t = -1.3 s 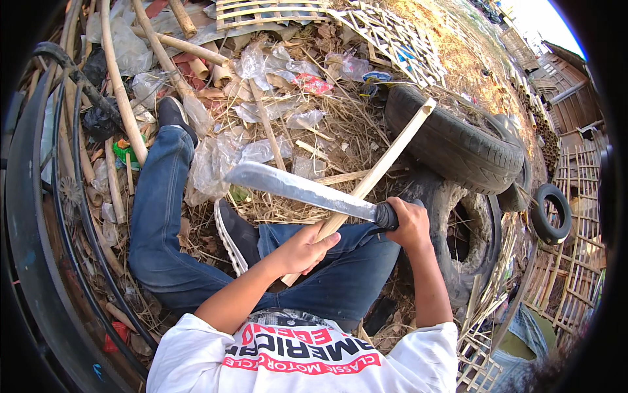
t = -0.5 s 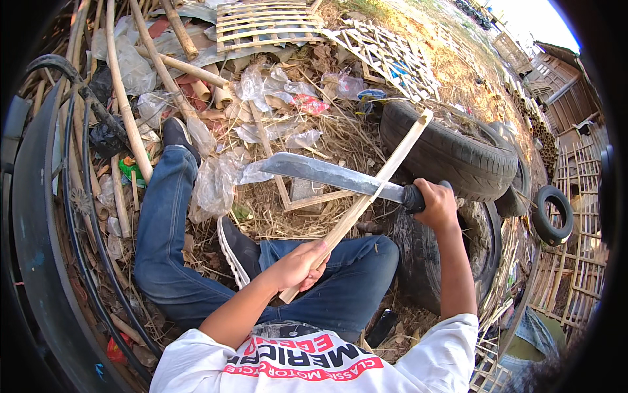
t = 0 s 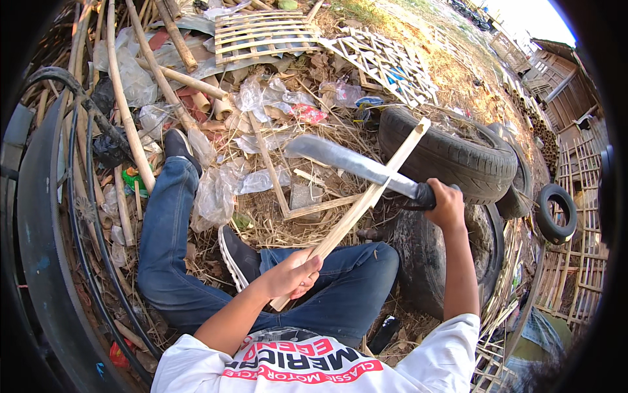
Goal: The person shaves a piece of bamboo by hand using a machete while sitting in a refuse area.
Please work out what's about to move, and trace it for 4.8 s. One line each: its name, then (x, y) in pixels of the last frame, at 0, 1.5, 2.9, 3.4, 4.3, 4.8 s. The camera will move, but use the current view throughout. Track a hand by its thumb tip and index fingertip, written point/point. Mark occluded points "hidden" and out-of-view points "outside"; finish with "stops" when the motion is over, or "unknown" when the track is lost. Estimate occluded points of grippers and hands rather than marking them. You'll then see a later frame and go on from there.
machete with black handle: (371, 171) (417, 133) (372, 162) (414, 138) (398, 142) (432, 128)
pale split bamboo strip: (357, 210) (353, 204) (350, 196) (376, 209) (355, 198) (329, 192)
left hand: (321, 254)/(321, 268) (305, 258)/(310, 265) (342, 270)/(315, 250) (348, 281)/(326, 264) (331, 261)/(305, 240) (302, 248)/(300, 253)
right hand: (425, 205)/(428, 183) (449, 187)/(458, 166) (424, 210)/(426, 186) (446, 191)/(451, 171) (437, 185)/(439, 164) (448, 186)/(457, 171)

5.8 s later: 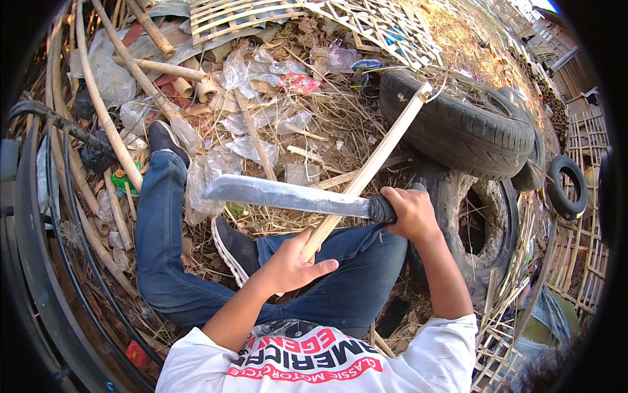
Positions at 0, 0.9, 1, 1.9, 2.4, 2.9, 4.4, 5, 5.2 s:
machete with black handle: (314, 200) (318, 185) (320, 185) (274, 164) (294, 160) (290, 159) (291, 170) (291, 171) (287, 161)
pale split bamboo strip: (357, 186) (346, 180) (345, 180) (252, 186) (274, 186) (267, 173) (308, 179) (299, 173) (290, 173)
left hand: (339, 264)/(321, 246) (341, 263)/(318, 244) (341, 263)/(318, 244) (150, 199)/(251, 178) (243, 287)/(222, 185) (161, 289)/(153, 170) (286, 350)/(257, 236) (264, 335)/(236, 227) (243, 326)/(219, 221)
right hand: (392, 221)/(385, 193) (397, 200)/(392, 173) (398, 200)/(393, 173) (316, 227)/(316, 208) (313, 229)/(316, 217) (310, 232)/(316, 218) (315, 235)/(319, 221) (307, 232)/(312, 218) (306, 227)/(309, 213)

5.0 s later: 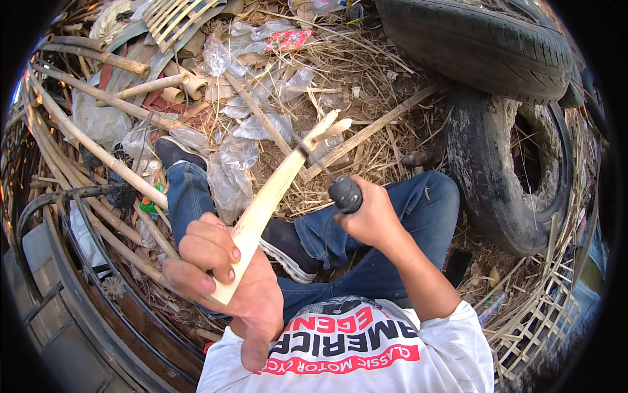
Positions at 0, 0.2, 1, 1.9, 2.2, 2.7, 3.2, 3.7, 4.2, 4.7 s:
machete with black handle: (302, 147) (296, 136) (306, 121) (324, 123) (326, 117) (325, 118) (304, 121) (336, 124) (319, 115) (241, 156)
pale split bamboo strip: (279, 183) (272, 181) (262, 173) (255, 162) (255, 157) (249, 158) (243, 164) (240, 159) (229, 159) (235, 181)
left hand: (268, 383)/(213, 286) (245, 380)/(198, 280) (211, 362)/(181, 267) (174, 330)/(160, 252) (162, 319)/(151, 245) (154, 308)/(144, 241) (158, 304)/(144, 243) (150, 295)/(137, 225) (158, 278)/(139, 218) (219, 313)/(173, 248)
right hand: (340, 212)/(342, 194) (338, 205)/(338, 187) (339, 190)/(339, 173) (354, 177)/(358, 163) (348, 170)/(351, 158) (352, 167)/(358, 157) (348, 175)/(352, 162) (357, 167)/(360, 158) (352, 173)/(358, 158) (298, 228)/(299, 202)

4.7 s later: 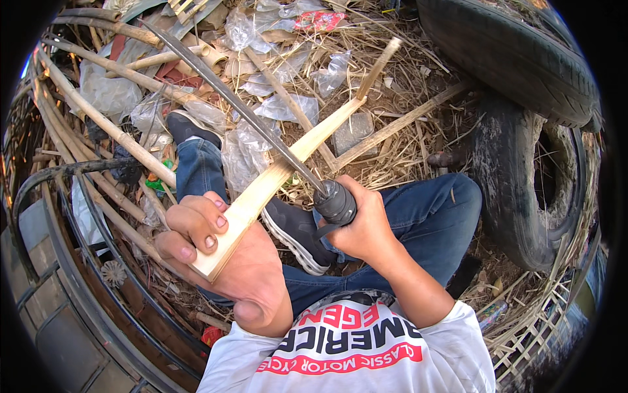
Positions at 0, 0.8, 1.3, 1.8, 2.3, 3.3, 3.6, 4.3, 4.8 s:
machete with black handle: (270, 137) (275, 142) (317, 119) (356, 107) (350, 109) (286, 128) (284, 143) (320, 120) (310, 125)
pale split bamboo strip: (285, 167) (307, 170) (294, 151) (294, 134) (282, 132) (304, 156) (309, 170) (313, 168) (302, 157)
left hand: (256, 328)/(196, 247) (285, 338)/(217, 265) (234, 309)/(186, 238) (200, 282)/(166, 216) (168, 262)/(150, 204) (212, 314)/(232, 272) (219, 341)/(243, 282) (231, 352)/(244, 279) (189, 319)/(218, 270)
right hand: (326, 220)/(329, 193) (334, 215)/(341, 192) (357, 189)/(362, 172) (374, 169)/(379, 156) (384, 166)/(387, 155) (347, 205)/(350, 181) (349, 210)/(350, 186) (358, 192)/(361, 169) (366, 179)/(369, 161)

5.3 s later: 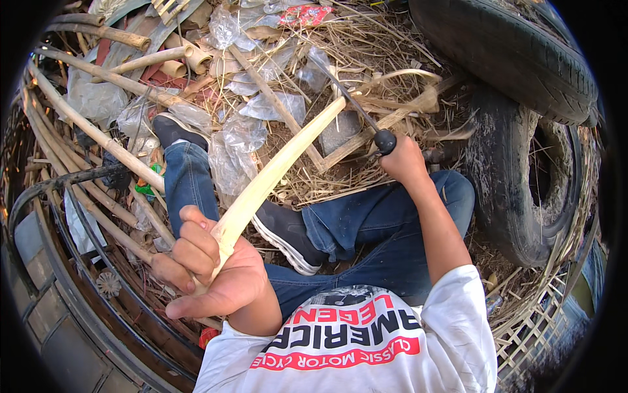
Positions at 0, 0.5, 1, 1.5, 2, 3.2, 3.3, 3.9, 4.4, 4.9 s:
machete with black handle: (355, 103) (349, 102) (267, 141) (273, 146) (277, 148) (256, 169) (321, 119) (276, 143) (284, 128) (233, 155)
pale split bamboo strip: (277, 168) (264, 171) (259, 190) (260, 217) (260, 248) (275, 211) (273, 204) (265, 185) (257, 168) (265, 173)
left hand: (164, 319)/(196, 284) (199, 363)/(178, 274) (227, 367)/(183, 281) (225, 346)/(196, 278) (266, 363)/(221, 292) (254, 362)/(217, 301) (238, 355)/(208, 291) (202, 338)/(183, 282) (175, 334)/(163, 270) (191, 335)/(177, 277)
right hand: (383, 157)/(384, 144) (377, 163)/(383, 147) (325, 217)/(327, 194) (330, 217)/(330, 195) (333, 224)/(335, 203) (329, 219)/(330, 193) (347, 197)/(350, 176) (335, 199)/(333, 176) (339, 188)/(337, 166) (308, 212)/(305, 187)

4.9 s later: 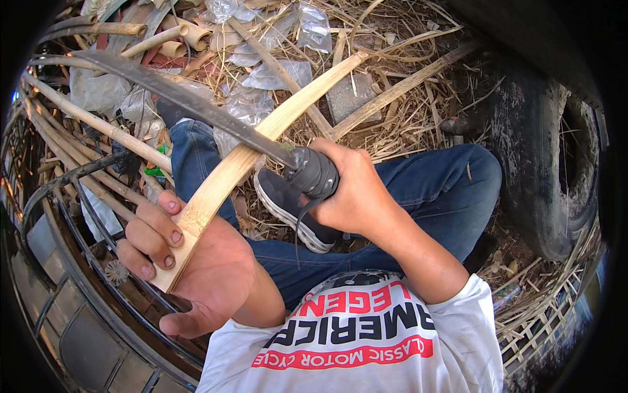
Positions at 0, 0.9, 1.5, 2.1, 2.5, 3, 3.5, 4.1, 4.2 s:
machete with black handle: (231, 126) (255, 102) (294, 81) (234, 117) (243, 115) (239, 111) (329, 75) stops
pale split bamboo strip: (253, 145) (238, 163) (242, 147) (248, 155) (251, 159) (263, 142) (285, 125) stops
left hand: (167, 335)/(154, 271) (180, 332)/(153, 265) (161, 314)/(138, 254) (170, 323)/(146, 265) (180, 328)/(148, 270) (170, 319)/(146, 264) (183, 336)/(150, 274) (169, 313)/(144, 262) (168, 311)/(144, 261)
right hand: (317, 188)/(314, 158) (323, 171)/(325, 148) (328, 161)/(335, 140) (323, 172)/(324, 145) (322, 173)/(326, 146) (328, 170)/(333, 143) (357, 154)/(365, 132) (381, 138)/(389, 123) (379, 138)/(387, 123)

